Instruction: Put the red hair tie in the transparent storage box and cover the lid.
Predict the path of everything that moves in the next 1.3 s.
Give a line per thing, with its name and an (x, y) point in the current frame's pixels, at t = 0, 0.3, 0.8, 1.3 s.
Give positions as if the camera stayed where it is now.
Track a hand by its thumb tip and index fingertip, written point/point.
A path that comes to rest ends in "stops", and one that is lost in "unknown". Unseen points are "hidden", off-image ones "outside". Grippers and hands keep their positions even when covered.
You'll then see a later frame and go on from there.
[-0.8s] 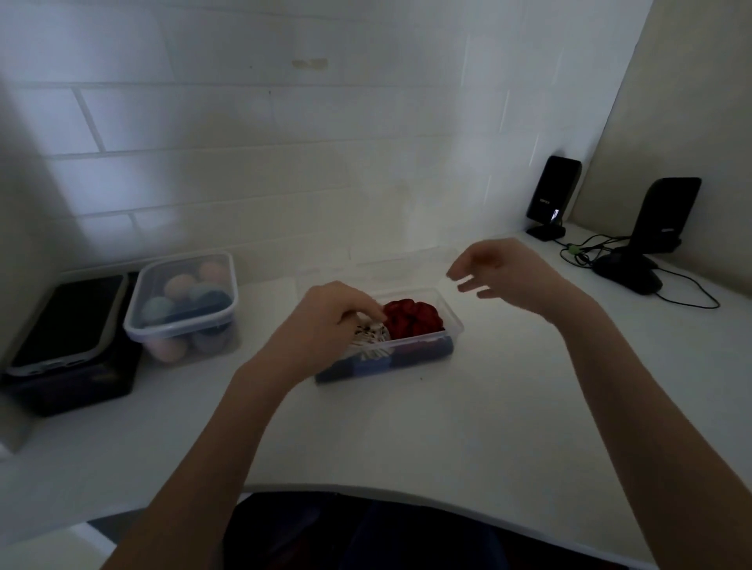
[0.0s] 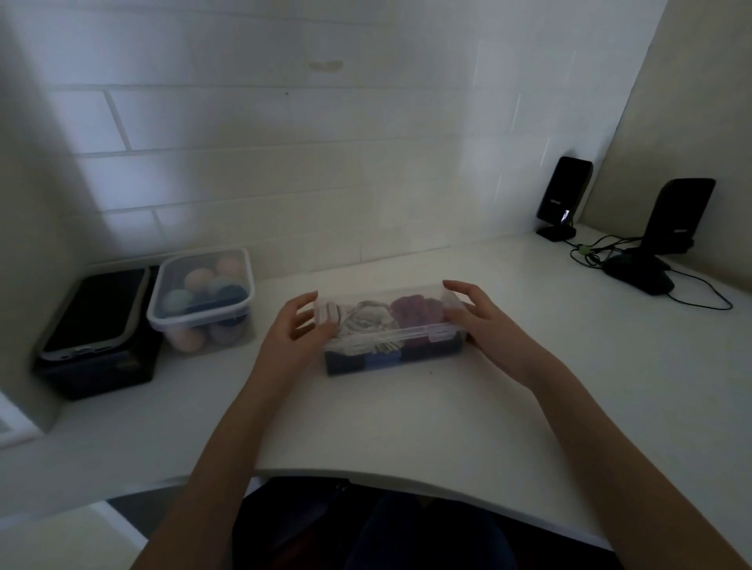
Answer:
transparent storage box with hinged lid: (391, 333) (390, 332) (389, 330) (340, 294)
left hand: (333, 321)/(323, 295) (330, 320)/(330, 300) (356, 346)/(351, 308) (327, 308)/(335, 283)
right hand: (443, 303)/(440, 283) (443, 305)/(434, 286) (427, 337)/(431, 292) (380, 292)/(372, 267)

